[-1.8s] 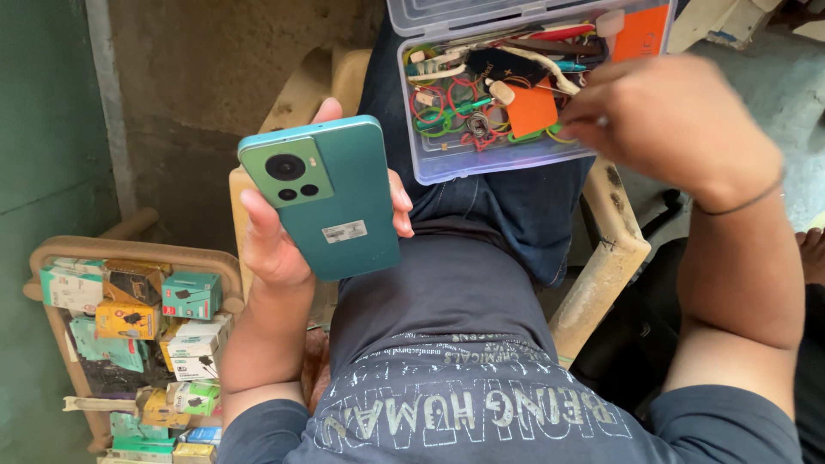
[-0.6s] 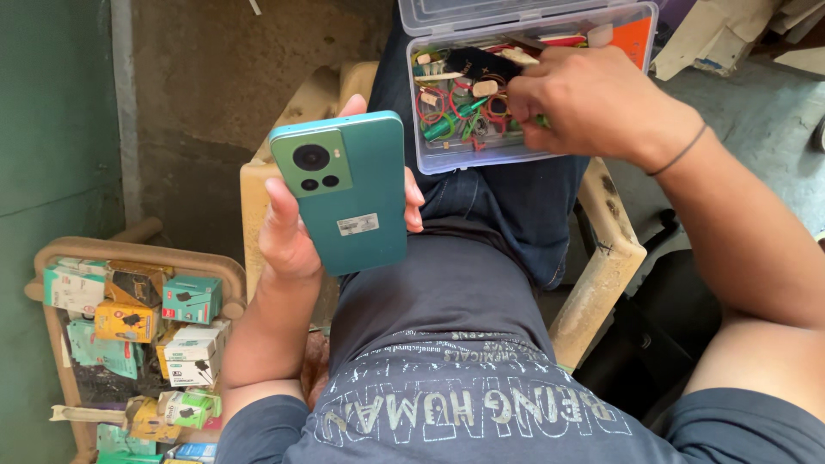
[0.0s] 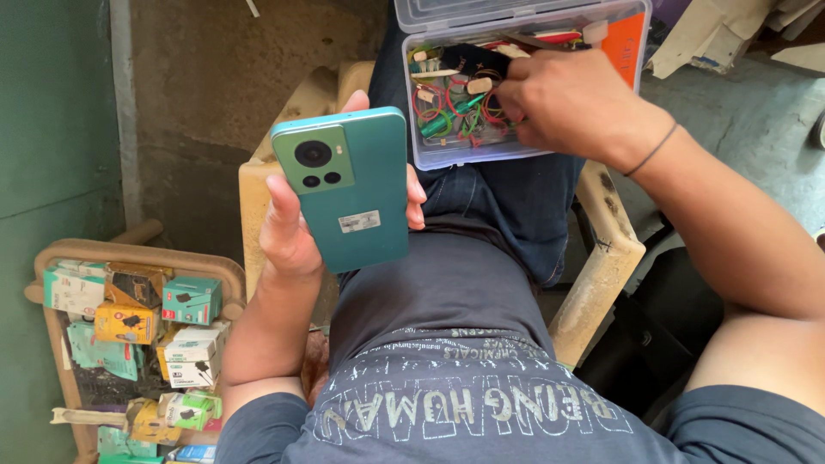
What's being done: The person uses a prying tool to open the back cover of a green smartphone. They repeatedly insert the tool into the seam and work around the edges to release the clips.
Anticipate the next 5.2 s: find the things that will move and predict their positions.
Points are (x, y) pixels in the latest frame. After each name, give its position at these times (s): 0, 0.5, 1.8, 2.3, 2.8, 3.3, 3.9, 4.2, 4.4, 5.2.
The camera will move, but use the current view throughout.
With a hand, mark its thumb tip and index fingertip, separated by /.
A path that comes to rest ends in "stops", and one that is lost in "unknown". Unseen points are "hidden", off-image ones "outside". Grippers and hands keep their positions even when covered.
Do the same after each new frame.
green smartphone: (348, 189) (350, 194) (410, 229) (412, 258) (418, 269) stops
green-handled prying tool: hidden hidden (553, 150) (546, 210) (515, 208) (511, 203) (554, 197) (513, 206) (512, 201) (503, 212)
left hand: (266, 182)/(364, 104) (267, 184)/(367, 109) (328, 217)/(443, 130) (329, 269)/(451, 176) (334, 284)/(459, 184) (340, 271)/(461, 188) (340, 271)/(462, 188) (339, 274)/(461, 189) (339, 273)/(462, 188) (344, 273)/(466, 200)
right hand: (523, 125)/(522, 110) (536, 125)/(507, 107) (586, 155)/(620, 121) (557, 205)/(568, 181) (510, 198)/(538, 188) (515, 193)/(533, 193) (540, 189)/(594, 167) (513, 195)/(541, 189) (522, 194)/(537, 186) (519, 201)/(530, 202)

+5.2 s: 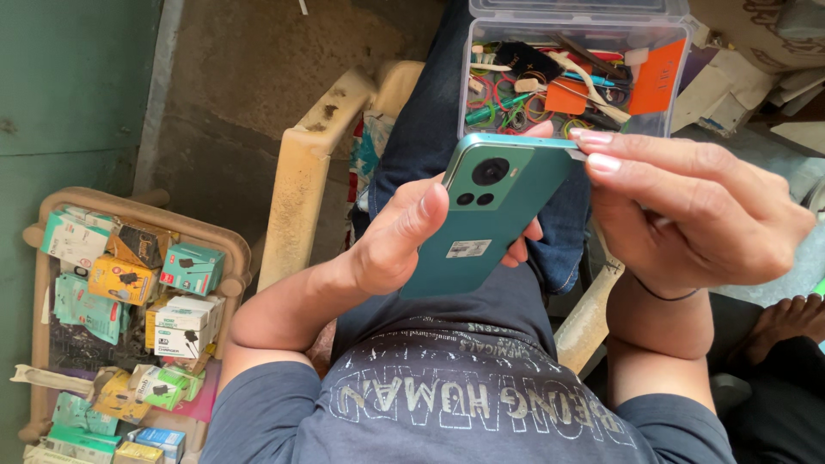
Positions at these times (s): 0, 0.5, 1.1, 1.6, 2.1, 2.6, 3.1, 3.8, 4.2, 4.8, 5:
green smartphone: (487, 213) (485, 215) (488, 216) (493, 217) (495, 233) (500, 231) stops
green-handled prying tool: (585, 156) (582, 159) (585, 159) (592, 159) (589, 183) (594, 179) (596, 185) (590, 181) (591, 178) (651, 187) (601, 181)
left hand: (427, 189)/(527, 164) (431, 202)/(525, 184) (438, 205)/(525, 170) (443, 204)/(532, 170) (462, 225)/(537, 203) (465, 220)/(549, 190) (463, 225)/(542, 197) (471, 228)/(542, 198) (480, 229)/(539, 222) (472, 223)/(547, 210) (479, 222)/(548, 201)
right hand: (591, 159)/(607, 154) (598, 158)/(604, 157) (602, 157)/(608, 158) (595, 148)/(617, 142) (597, 151)/(614, 158) (602, 163)/(621, 162) (601, 169)/(625, 168) (592, 163)/(615, 160) (585, 159)/(608, 158) (594, 162)/(618, 157) (593, 169)/(616, 161)

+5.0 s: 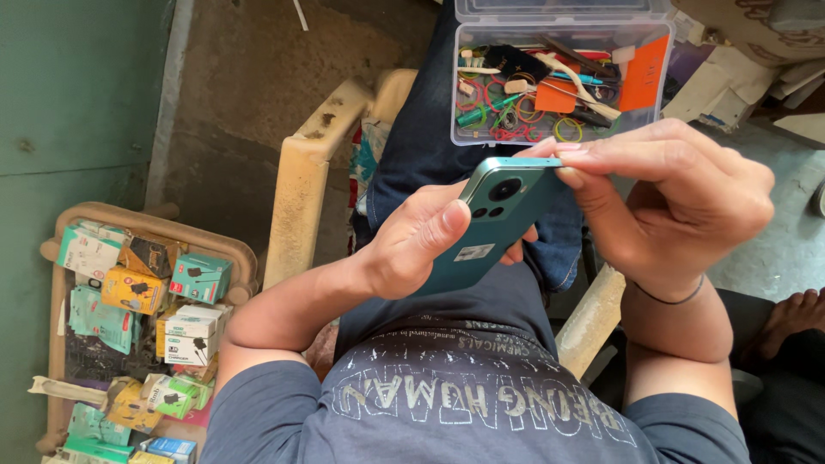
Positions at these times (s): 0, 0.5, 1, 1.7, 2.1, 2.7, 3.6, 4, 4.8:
green-handled prying tool: (574, 168) (615, 146) (618, 147) (614, 148) (603, 151) (589, 148) (587, 156) (597, 160) (609, 136)
left hand: (456, 209)/(529, 192) (454, 193)/(527, 194) (454, 193)/(531, 167) (460, 202)/(525, 159) (462, 204)/(528, 168) (456, 198)/(518, 180) (442, 203)/(520, 174) (444, 212)/(528, 171) (446, 220)/(525, 202)
right hand: (566, 157)/(586, 148) (564, 148)/(572, 134) (571, 151)/(577, 146) (562, 152)/(573, 144) (554, 155)/(565, 140) (533, 145)/(544, 134) (566, 157)/(554, 144) (548, 165)/(558, 152) (550, 157)/(567, 122)

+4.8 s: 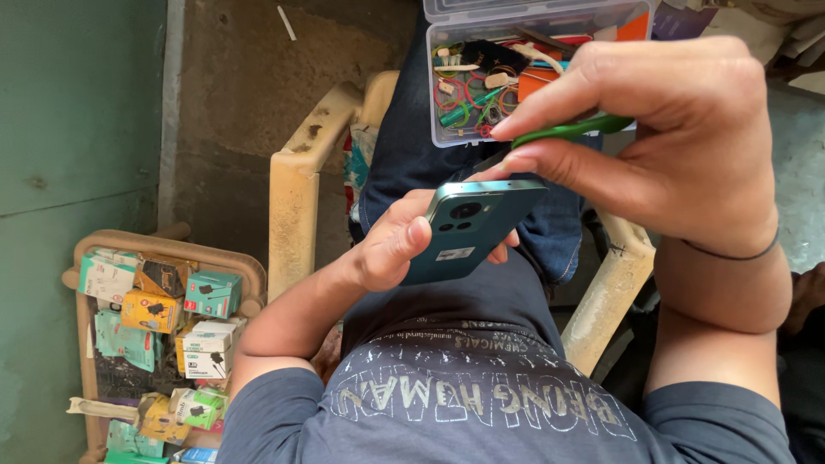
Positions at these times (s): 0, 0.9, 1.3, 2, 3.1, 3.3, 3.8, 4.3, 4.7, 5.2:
green smartphone: (464, 229) (455, 232) (456, 233) (460, 228) (432, 201) (429, 197) (425, 192) (410, 185) (382, 173) (394, 179)
green-handled prying tool: (565, 130) (527, 195) (528, 194) (525, 184) (512, 121) (461, 122) (452, 116) (475, 104) (440, 83) (455, 92)
thin black plastic card: (494, 55) (494, 55) (494, 55) (494, 55) (494, 55) (494, 55) (494, 55) (494, 55) (494, 55) (514, 60)
left hand: (414, 227)/(504, 198) (399, 223)/(495, 164) (401, 224)/(500, 176) (410, 219)/(494, 158) (382, 161)/(466, 160) (378, 159)/(459, 145) (377, 153)/(458, 166) (354, 141)/(431, 100) (314, 138)/(408, 115) (328, 138)/(405, 94)
right hand: (510, 156)/(520, 121) (521, 197)/(546, 180) (529, 193)/(553, 177) (525, 179)/(548, 169) (481, 128)/(481, 115) (476, 123)/(478, 111) (464, 116)/(464, 102) (548, 28)/(551, 21) (538, 100)/(539, 89) (507, 74)/(519, 66)

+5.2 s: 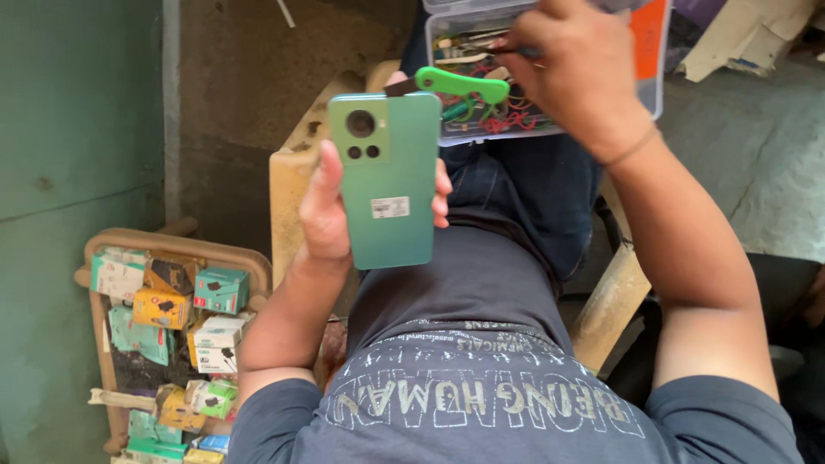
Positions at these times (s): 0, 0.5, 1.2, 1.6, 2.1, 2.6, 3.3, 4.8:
green smartphone: (388, 180) (420, 200) (444, 217) (441, 222) (441, 225) (441, 230) (438, 226) (478, 253)
green-handled prying tool: (451, 85) (496, 117) (562, 133) (608, 108) (523, 104) stops
thin black plastic card: (513, 50) (559, 181) (551, 137) (607, 97) (597, 142) (518, 207) (492, 243) (549, 181)
left hand: (316, 141)/(398, 89) (356, 170)/(440, 111) (391, 195)/(481, 153) (385, 204)/(480, 149) (383, 209)/(478, 148) (386, 215)/(476, 158) (388, 210)/(480, 170) (453, 229)/(513, 190)
right hand: (508, 61)/(521, 52) (522, 154)/(549, 126) (507, 134)/(531, 117) (550, 119)/(581, 103) (546, 153)/(572, 130) (524, 168)/(516, 141) (529, 154)/(512, 152) (527, 204)/(539, 196)

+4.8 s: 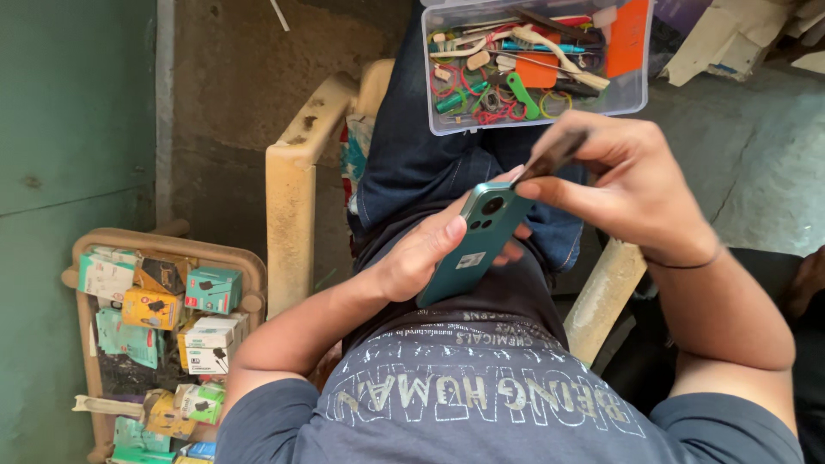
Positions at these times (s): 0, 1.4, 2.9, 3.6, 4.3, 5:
green smartphone: (477, 241) (480, 248) (477, 257) (460, 241) (452, 253) (444, 251)
thin black plastic card: (552, 156) (514, 170) (532, 190) (497, 160) (485, 192) (506, 184)
left hand: (453, 215)/(510, 181) (465, 210)/(516, 242) (453, 224)/(510, 245) (441, 175)/(501, 196) (440, 192)/(465, 205) (422, 191)/(455, 201)
right hand: (525, 192)/(537, 184) (508, 201)/(510, 189) (532, 218)/(538, 206) (508, 196)/(506, 172) (485, 211)/(494, 195) (477, 206)/(484, 197)

